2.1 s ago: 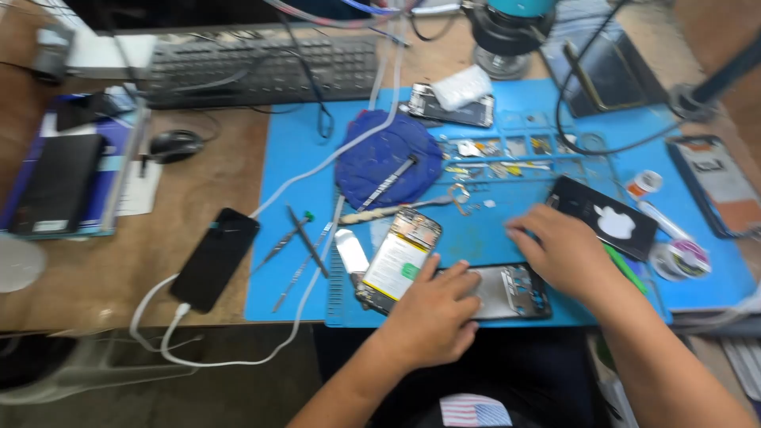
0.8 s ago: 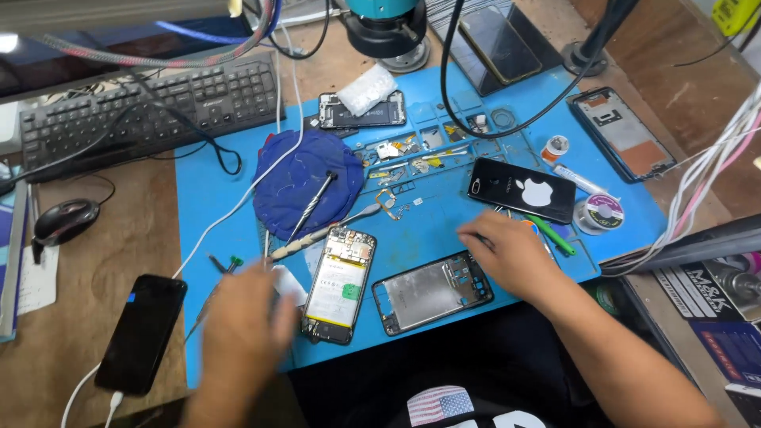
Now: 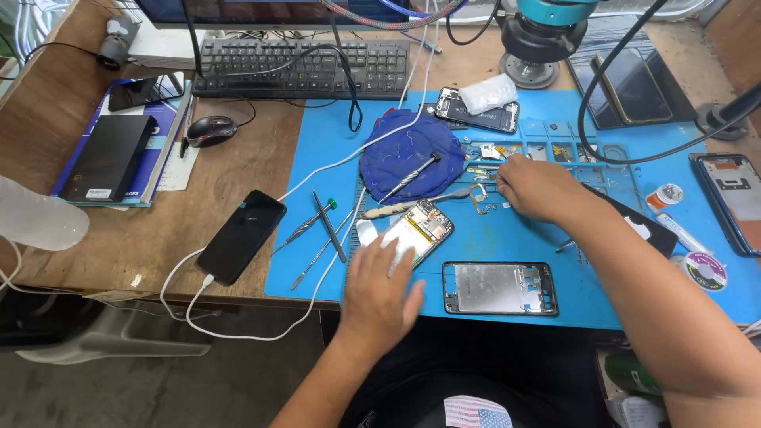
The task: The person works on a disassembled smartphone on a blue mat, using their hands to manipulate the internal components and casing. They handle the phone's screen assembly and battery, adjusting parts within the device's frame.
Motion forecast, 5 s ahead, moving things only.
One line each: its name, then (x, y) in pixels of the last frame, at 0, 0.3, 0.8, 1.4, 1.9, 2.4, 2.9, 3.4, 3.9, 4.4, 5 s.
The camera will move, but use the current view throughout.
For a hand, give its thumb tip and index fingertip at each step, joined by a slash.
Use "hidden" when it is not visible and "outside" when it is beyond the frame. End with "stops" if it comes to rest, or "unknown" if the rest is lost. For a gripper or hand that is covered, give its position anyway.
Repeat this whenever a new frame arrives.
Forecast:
black phone housing frame with metal plate: (499, 289) (499, 289) (496, 289) (491, 286) (494, 286) (493, 286) (495, 286) (496, 285) (491, 279) (487, 268) (490, 271)
left hand: (420, 283)/(414, 253) (481, 316)/(473, 286) (490, 317)/(483, 287) (482, 310)/(479, 290) (484, 310)/(478, 292) (484, 311)/(478, 293) (484, 311)/(479, 293) (482, 312)/(478, 295) (481, 305)/(478, 287) (481, 293)/(480, 275) (480, 293)/(478, 275)
right hand: (501, 186)/(508, 190) (519, 231)/(522, 235) (516, 235)/(518, 235) (519, 304)/(517, 303) (527, 315)/(524, 315) (516, 314)/(525, 317) (513, 311)/(526, 317) (514, 312)/(512, 313) (521, 305)/(519, 305) (513, 296)/(517, 296) (518, 295)/(510, 291)

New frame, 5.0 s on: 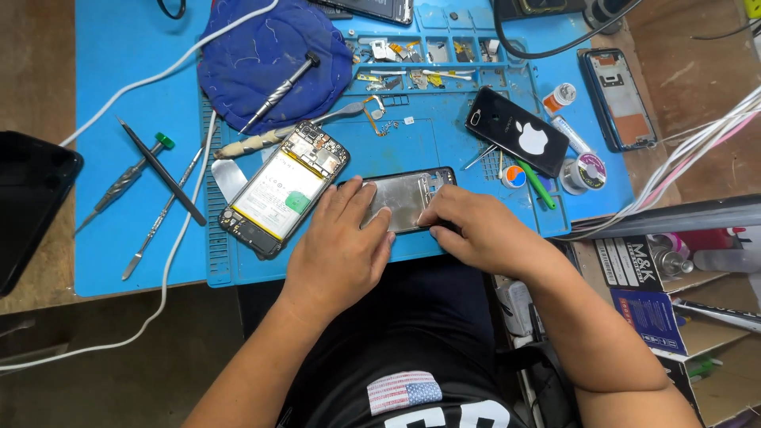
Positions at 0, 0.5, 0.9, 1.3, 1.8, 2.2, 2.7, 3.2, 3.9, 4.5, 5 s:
phone screen assembly with battery: (285, 188) (285, 188) (301, 190) (260, 171) (405, 192) (412, 201) stops
left hand: (392, 234)/(387, 213) (360, 226)/(355, 201) (308, 213)/(274, 186) (256, 176)/(268, 131) (418, 226)/(416, 179) (424, 230)/(426, 191) (423, 232)/(424, 194) (412, 237)/(415, 198) (399, 232)/(405, 199) (397, 239)/(405, 203) (397, 240)/(408, 196)
right hand: (433, 229)/(424, 226) (497, 229)/(489, 224) (485, 221)/(479, 206) (476, 221)/(474, 203) (474, 222)/(484, 177) (475, 220)/(488, 173) (474, 223)/(484, 177) (475, 214)/(467, 210) (469, 218)/(467, 199) (471, 219)/(470, 199) (478, 224)/(472, 196)

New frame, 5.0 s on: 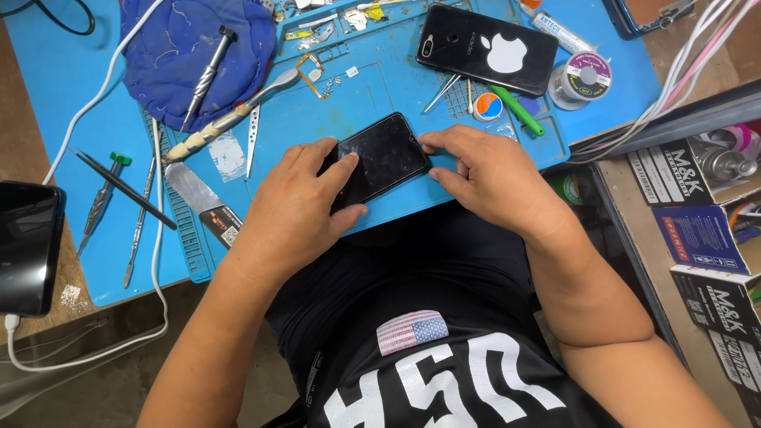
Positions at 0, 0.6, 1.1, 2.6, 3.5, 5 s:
phone screen assembly with battery: (367, 164) (369, 162) (287, 117) (370, 158) (357, 157) (310, 162)
black phone housing frame with metal plate: (370, 168) (374, 168) (363, 170) (375, 166) (364, 160) (330, 162)
left hand: (353, 207)/(354, 158) (366, 196)/(347, 152) (246, 133)/(301, 109) (366, 196)/(363, 156) (364, 188)/(360, 148) (287, 187)/(288, 173)
right hand: (440, 172)/(427, 142) (433, 175)/(432, 122) (432, 177)/(433, 140) (431, 165)/(428, 141) (397, 166)/(385, 153) (362, 151)/(354, 142)

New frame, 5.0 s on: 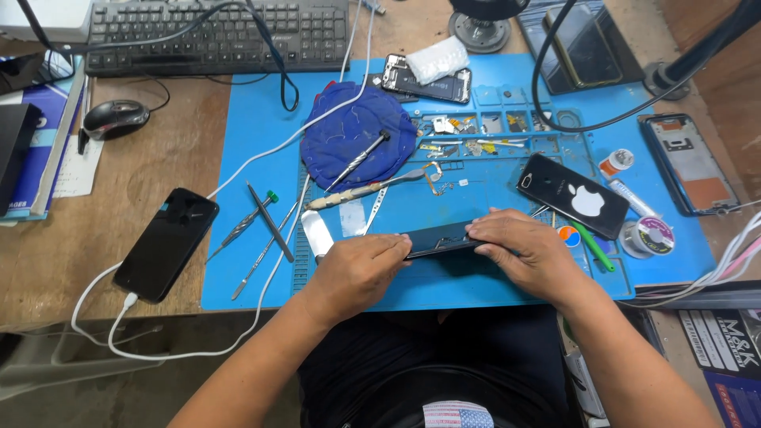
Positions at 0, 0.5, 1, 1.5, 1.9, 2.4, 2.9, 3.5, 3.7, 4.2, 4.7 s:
phone screen assembly with battery: (430, 243) (430, 244) (509, 274) (538, 293) (516, 245) (481, 271) (463, 269) (453, 249) stops
black phone housing frame with metal plate: (430, 246) (430, 248) (508, 276) (538, 296) (516, 247) (480, 276) (463, 274) (453, 251) stops
left hand: (406, 257)/(412, 246) (422, 257)/(424, 237) (505, 288)/(505, 271) (537, 300)/(533, 294) (489, 260)/(491, 248) (462, 293)/(465, 261) (435, 284)/(439, 276) (437, 254)/(445, 246) (440, 255)/(451, 252) (435, 252)/(445, 250) (441, 257)/(457, 248)
right hand: (474, 246)/(468, 237) (450, 247)/(439, 241) (565, 270)/(540, 248) (558, 305)/(554, 293) (584, 236)/(576, 233) (511, 275)/(508, 273) (510, 268)/(506, 269) (463, 249)/(469, 240) (464, 249)/(470, 241) (467, 250)/(463, 249) (464, 255)/(456, 246)

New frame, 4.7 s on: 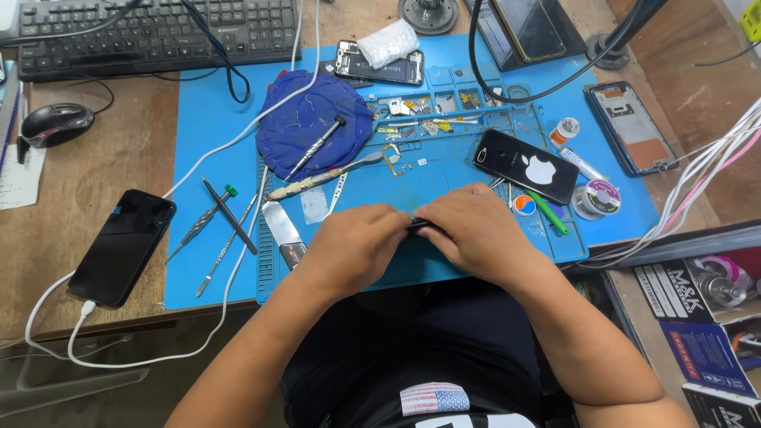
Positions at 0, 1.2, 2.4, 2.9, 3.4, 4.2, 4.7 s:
phone screen assembly with battery: (415, 224) (469, 228) (517, 206) (441, 187) (445, 193) (476, 203) (478, 208)
black phone housing frame with metal plate: (415, 226) (468, 233) (517, 206) (441, 187) (443, 193) (476, 203) (478, 208)
left hand: (400, 232)/(414, 221) (445, 240)/(450, 223) (514, 211)/(515, 205) (422, 203)/(428, 185) (447, 247)/(437, 196) (423, 225)/(415, 189) (422, 226)/(416, 191)
right hand: (422, 228)/(414, 221) (518, 241)/(506, 233) (526, 234)/(567, 187) (469, 206)/(473, 173) (451, 209)/(447, 171) (517, 208)/(470, 171) (520, 210)/(472, 174)

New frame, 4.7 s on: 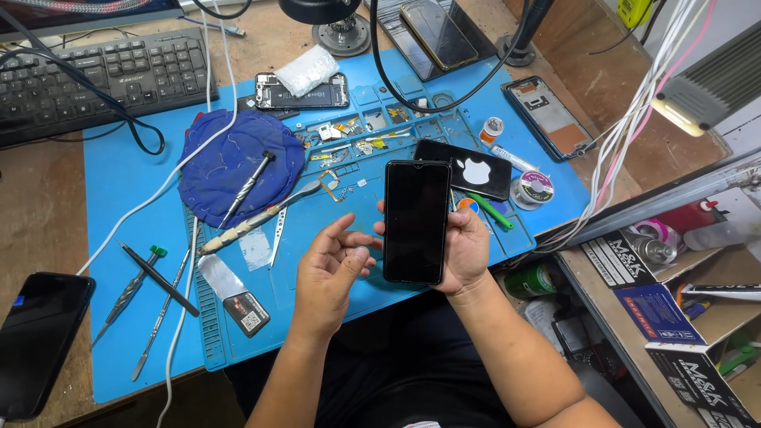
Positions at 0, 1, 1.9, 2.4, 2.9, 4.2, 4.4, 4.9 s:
phone screen assembly with battery: (416, 222) (419, 227) (397, 245) (386, 237) (370, 245) (376, 252) (367, 248) (365, 243)
black phone housing frame with metal plate: (416, 222) (419, 227) (397, 245) (386, 237) (370, 245) (376, 252) (367, 248) (365, 243)
small orange flex cable: (329, 185) (329, 185) (329, 185) (329, 185) (326, 178) (350, 251) (354, 264) (372, 276)
left hand: (364, 250)/(353, 215) (361, 249)/(354, 218) (403, 267)/(366, 217) (304, 250)/(332, 257) (314, 186)/(316, 180) (348, 246)/(353, 258) (358, 268)/(361, 274) (321, 266)/(331, 259)
right hand: (457, 216)/(403, 190) (458, 219)/(400, 195) (436, 229)/(394, 217) (390, 274)/(379, 229) (384, 229)/(383, 229) (383, 230)/(377, 223) (384, 236)/(374, 233) (374, 283)/(379, 272)

